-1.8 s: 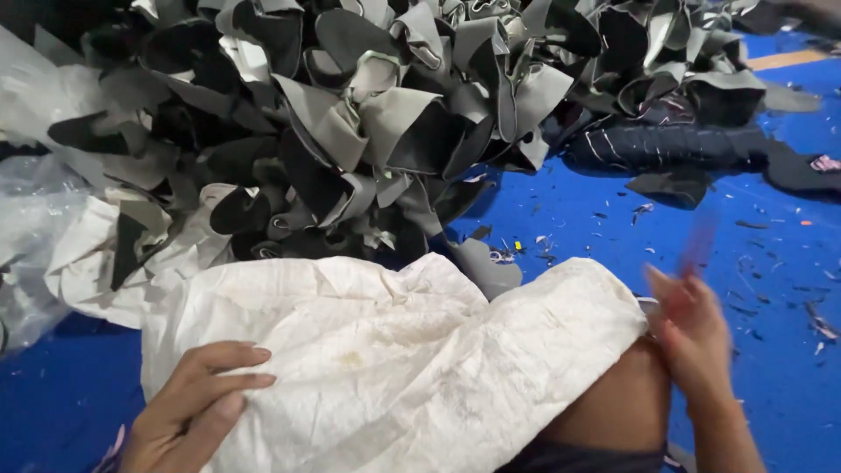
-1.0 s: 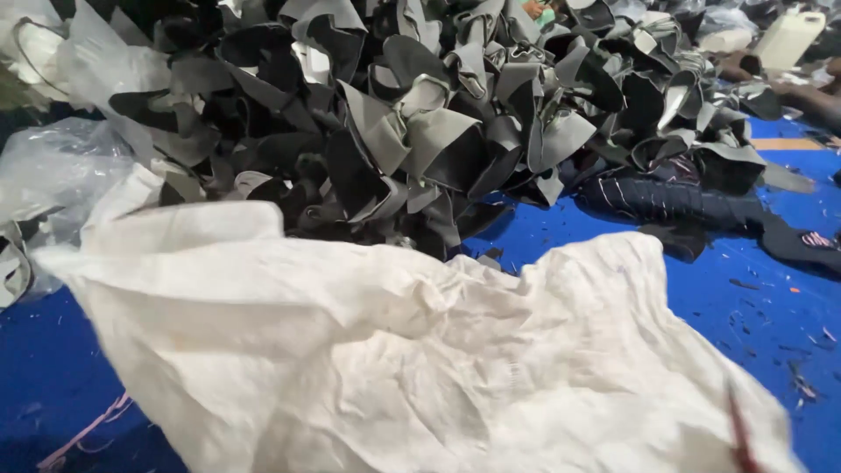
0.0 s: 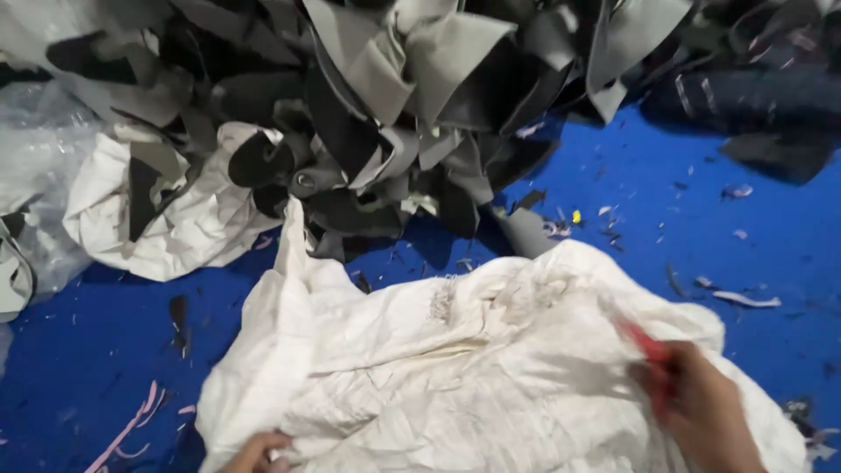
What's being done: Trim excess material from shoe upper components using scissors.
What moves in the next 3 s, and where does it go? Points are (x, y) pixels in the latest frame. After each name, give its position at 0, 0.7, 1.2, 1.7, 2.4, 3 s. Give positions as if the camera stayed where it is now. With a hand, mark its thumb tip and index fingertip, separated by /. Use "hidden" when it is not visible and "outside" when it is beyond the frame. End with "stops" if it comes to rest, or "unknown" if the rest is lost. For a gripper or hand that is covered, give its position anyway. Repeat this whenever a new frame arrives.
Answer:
red-handled scissors: (652, 355) (726, 362) (708, 205) (567, 274) (562, 268) (521, 267)
white woven sack: (473, 381) (465, 395) (468, 378) (471, 368) (505, 405) (492, 395)
bunch of grey and black shoe uppers: (394, 72) (394, 72) (394, 72) (378, 102) (300, 253) (335, 264)
right hand: (631, 387)/(649, 364) (733, 397)/(761, 377) (668, 239)/(666, 221) (544, 289)/(545, 286) (527, 293)/(534, 286) (502, 299)/(513, 278)

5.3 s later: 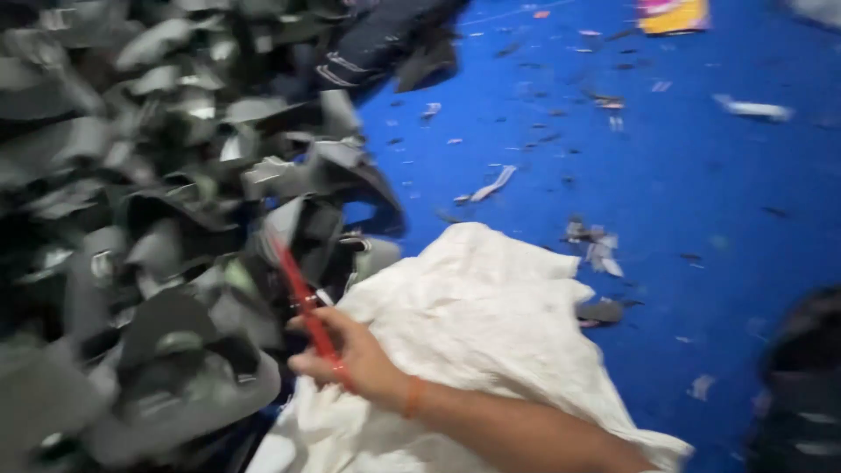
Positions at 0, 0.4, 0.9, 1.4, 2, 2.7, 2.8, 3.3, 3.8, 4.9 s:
red-handled scissors: (307, 309) (315, 389) (179, 464) (184, 433) outside (254, 328) (304, 301) (375, 312) (386, 383) (388, 371)
grey and black shoe upper: hidden outside outside outside outside outside outside (307, 405) (258, 431) (303, 417)
grey and black shoe upper: hidden (192, 377) (168, 391) (199, 428) (137, 432) stops
right hand: (309, 362)/(306, 326) (333, 452)/(299, 410) (270, 424)/outside (245, 433)/outside outside (248, 370)/(225, 377) (275, 356)/(260, 333) (365, 376)/(356, 334) (394, 434)/(377, 370) (412, 399)/(393, 375)

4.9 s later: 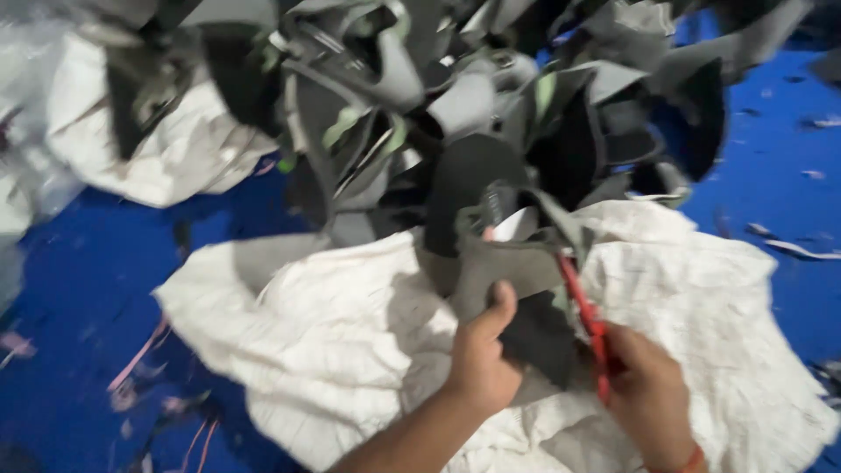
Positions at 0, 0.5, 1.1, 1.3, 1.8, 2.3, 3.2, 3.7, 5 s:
red-handled scissors: (590, 322) (582, 319) (591, 334) (629, 328) (548, 383) (551, 379) (541, 374) (578, 338) (541, 356)
grey and black shoe upper: (519, 289) (511, 294) (522, 301) (504, 288) (480, 282) (477, 278) (470, 282) (468, 253) (438, 251)
left hand: (504, 290)/(505, 254) (498, 293)/(513, 273) (502, 292)/(508, 247) (478, 281)/(492, 248) (489, 304)/(492, 261) (495, 302)/(495, 269) (490, 306)/(499, 270) (486, 303)/(486, 270) (475, 286)/(464, 262)
right hand: (584, 361)/(596, 332) (595, 358)/(603, 330) (588, 359)/(599, 337) (593, 357)/(611, 338) (555, 438)/(520, 393) (541, 442)/(520, 380) (509, 433)/(524, 413) (521, 375)/(532, 360) (537, 427)/(510, 370)

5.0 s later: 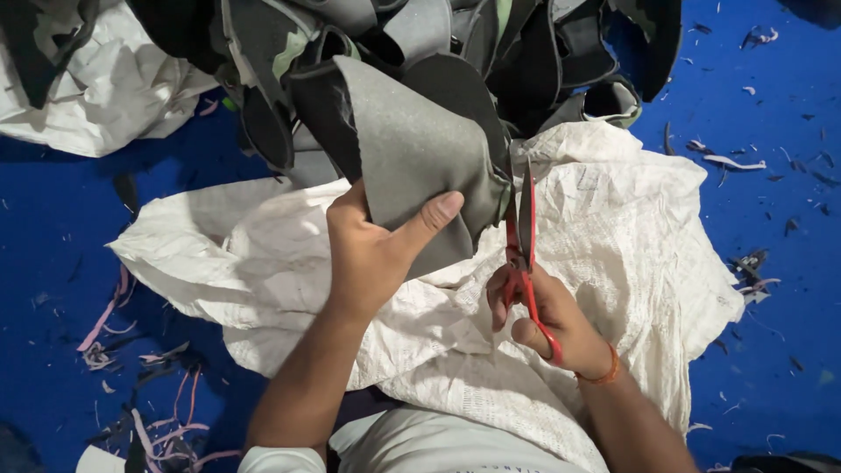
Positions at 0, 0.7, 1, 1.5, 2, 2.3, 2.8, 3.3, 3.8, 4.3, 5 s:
red-handled scissors: (520, 265) (531, 261) (607, 197) (606, 192) (557, 258) (564, 294) (547, 321) (572, 321) (631, 281) (687, 244) (765, 258)
grey and black shoe upper: (407, 164) (406, 167) (415, 193) (423, 180) (431, 164) (423, 145) (447, 128) (446, 126) (445, 122) (561, 255) hidden
left hand: (452, 197)/(437, 174) (446, 204)/(434, 187) (486, 288)/(489, 244) (497, 295)/(512, 226) (449, 197)/(457, 153) (454, 209)/(463, 166) (451, 212)/(463, 167) (445, 209)/(458, 165) (453, 217)/(460, 169) (575, 210)/(582, 138) (595, 109)/(637, 31)
right hand: (521, 332)/(490, 284) (501, 314)/(508, 284) (538, 263)/(557, 209) (529, 233)/(557, 194) (550, 333)/(527, 256) (558, 359)/(530, 303) (622, 373)/(554, 385) (599, 386)/(552, 382) (563, 334)/(559, 299) (637, 285)/(674, 233) (709, 276)/(721, 232)

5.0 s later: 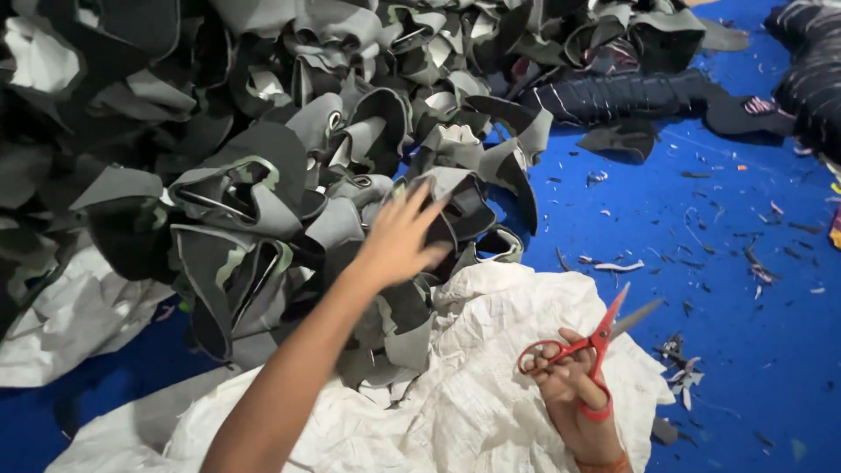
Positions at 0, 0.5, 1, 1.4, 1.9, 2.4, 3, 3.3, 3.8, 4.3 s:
red-handled scissors: (599, 342) (546, 328) (533, 294) (474, 291) (541, 386) (485, 424) (488, 414) (489, 411) (420, 403) (430, 382)
grey and black shoe upper: (390, 328) (348, 330) (455, 373) (438, 368) (450, 378) (444, 370) (445, 363) (399, 322) (417, 346) (419, 346)
grey and black shoe upper: hidden (368, 238) (414, 245) (329, 290) stops
left hand: (447, 255)/(453, 203) (339, 365)/(325, 315) (439, 346)/(442, 328) (430, 337)/(408, 297) (450, 355)/(455, 333) (435, 352)/(432, 349) (414, 343)/(414, 341) (354, 306)/(357, 310) (371, 318)/(370, 319) (379, 322)/(378, 325)
right hand: (568, 367)/(565, 328) (508, 362)/(518, 320) (482, 333)/(498, 298) (455, 342)/(464, 311) (557, 415)/(524, 389) (507, 443)/(471, 448) (490, 440)/(480, 448) (491, 454)/(471, 430) (437, 425)/(418, 444) (454, 392)/(435, 418)

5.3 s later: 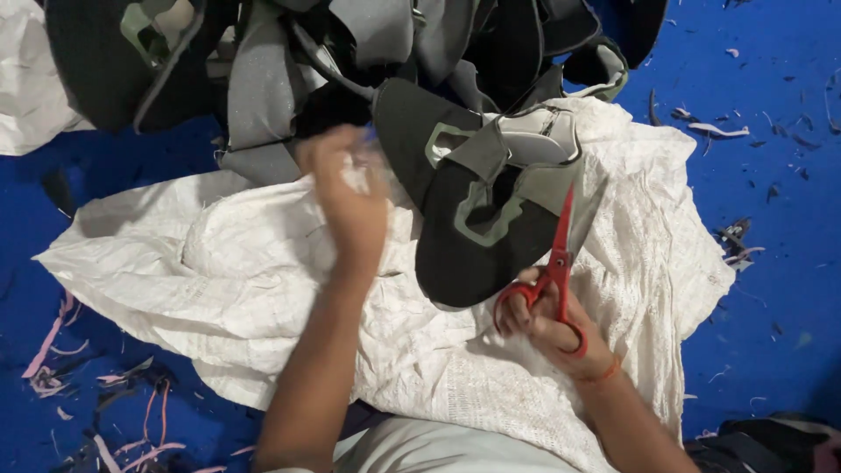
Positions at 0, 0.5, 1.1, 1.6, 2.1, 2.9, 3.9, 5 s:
red-handled scissors: (559, 268) (593, 263) (561, 319) (559, 320) (556, 323) (532, 318) (536, 322) (704, 266)
grey and black shoe upper: (497, 210) (502, 239) (585, 237) (552, 230) (548, 226) (448, 227) (450, 232) (484, 257)
left hand: (370, 149)/(361, 137) (489, 179)/(494, 167) (464, 205)/(519, 191) (488, 241)/(498, 203) (482, 250)/(488, 215) (464, 270)/(459, 235) (465, 276)/(467, 238) (517, 357)/(519, 255)
right hand: (541, 325)/(521, 288) (561, 305)/(561, 257) (668, 385)/(524, 372) (652, 372)/(531, 360) (624, 376)/(538, 355) (556, 396)/(496, 338) (570, 400)/(499, 343) (582, 296)/(623, 239)

